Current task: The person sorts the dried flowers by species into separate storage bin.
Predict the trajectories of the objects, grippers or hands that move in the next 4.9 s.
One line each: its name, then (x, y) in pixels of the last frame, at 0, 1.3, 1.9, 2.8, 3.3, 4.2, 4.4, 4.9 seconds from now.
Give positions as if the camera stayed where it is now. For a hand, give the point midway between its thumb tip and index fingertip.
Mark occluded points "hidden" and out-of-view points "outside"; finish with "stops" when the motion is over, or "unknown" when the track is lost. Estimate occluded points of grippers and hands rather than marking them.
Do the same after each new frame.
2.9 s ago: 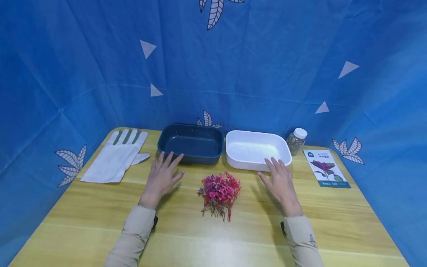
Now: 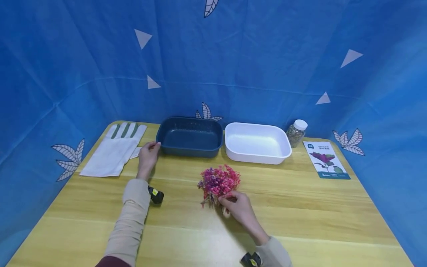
small pink dried flower sprig: (225, 184) (220, 137) (202, 124) (201, 136) stops
right hand: (222, 201) (218, 151) (205, 135) (207, 134) (220, 141) (240, 181) (238, 191) (232, 198)

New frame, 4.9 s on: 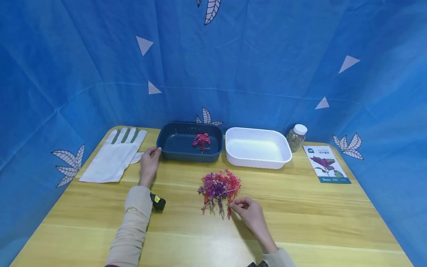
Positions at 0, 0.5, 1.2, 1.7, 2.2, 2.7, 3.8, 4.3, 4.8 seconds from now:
long-stemmed pink dried flower sprig: (232, 185) (232, 184) (237, 179) (235, 161) (220, 134) (198, 126) (194, 143) stops
right hand: (232, 203) (231, 205) (236, 199) (235, 182) (224, 155) (208, 142) (209, 144) (222, 158) (226, 179)

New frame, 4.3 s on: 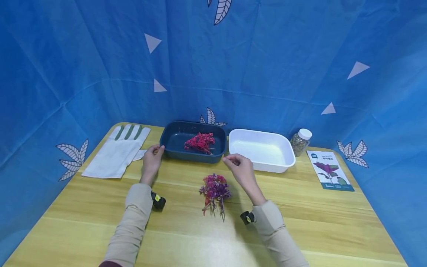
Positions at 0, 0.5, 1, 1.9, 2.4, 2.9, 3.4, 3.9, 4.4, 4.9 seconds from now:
right hand: (225, 159) (229, 180) (217, 194) (209, 205) (206, 207) (210, 207) (210, 209) (211, 207) (216, 207) (222, 201)

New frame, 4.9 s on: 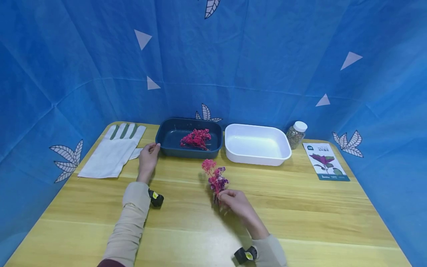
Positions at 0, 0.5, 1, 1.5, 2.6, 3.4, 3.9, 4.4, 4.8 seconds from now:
branching pink dried flower sprig: (212, 173) (226, 174) (225, 180) (226, 177) (223, 179) (224, 179) (224, 179) (223, 176) (226, 162)
sparse pale purple dried flower sprig: hidden hidden hidden hidden (234, 179) (233, 178) (232, 177) (208, 173) (207, 171)
right hand: (219, 197) (223, 198) (224, 199) (225, 198) (222, 196) (221, 196) (223, 188) (221, 187) (221, 180)

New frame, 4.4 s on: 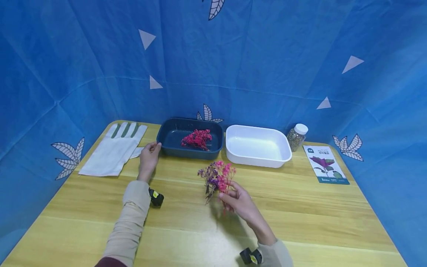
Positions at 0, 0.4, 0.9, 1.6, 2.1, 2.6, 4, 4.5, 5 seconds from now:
branching pink dried flower sprig: (224, 177) (226, 162) (214, 130) (199, 138) stops
sparse pale purple dried flower sprig: (209, 173) (208, 171) (208, 171) (208, 171) (208, 171) (208, 171) (209, 171) (207, 171) (215, 162)
left hand: (161, 142) (161, 142) (161, 142) (161, 142) (161, 142) (157, 141) (209, 174) (204, 173) (212, 166)
right hand: (222, 187) (222, 180) (214, 148) (204, 141) (212, 138) (255, 143) (290, 159) stops

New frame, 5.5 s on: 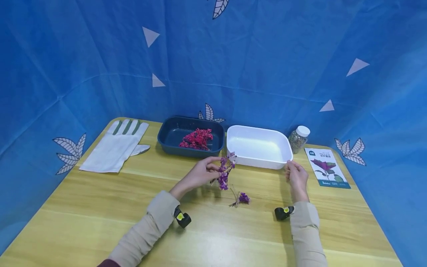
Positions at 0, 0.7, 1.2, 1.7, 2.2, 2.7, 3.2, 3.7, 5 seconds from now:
sparse pale purple dried flower sprig: (228, 161) (231, 170) (232, 173) (230, 168) (230, 163) (234, 146) (240, 136) (242, 139) (246, 147)
dense purple dried flower sprig: (223, 180) (219, 188) (218, 190) (222, 189) (223, 209) stops
left hand: (222, 165) (225, 171) (226, 170) (226, 168) (223, 164) (230, 152) (239, 143) (239, 143) (225, 185)

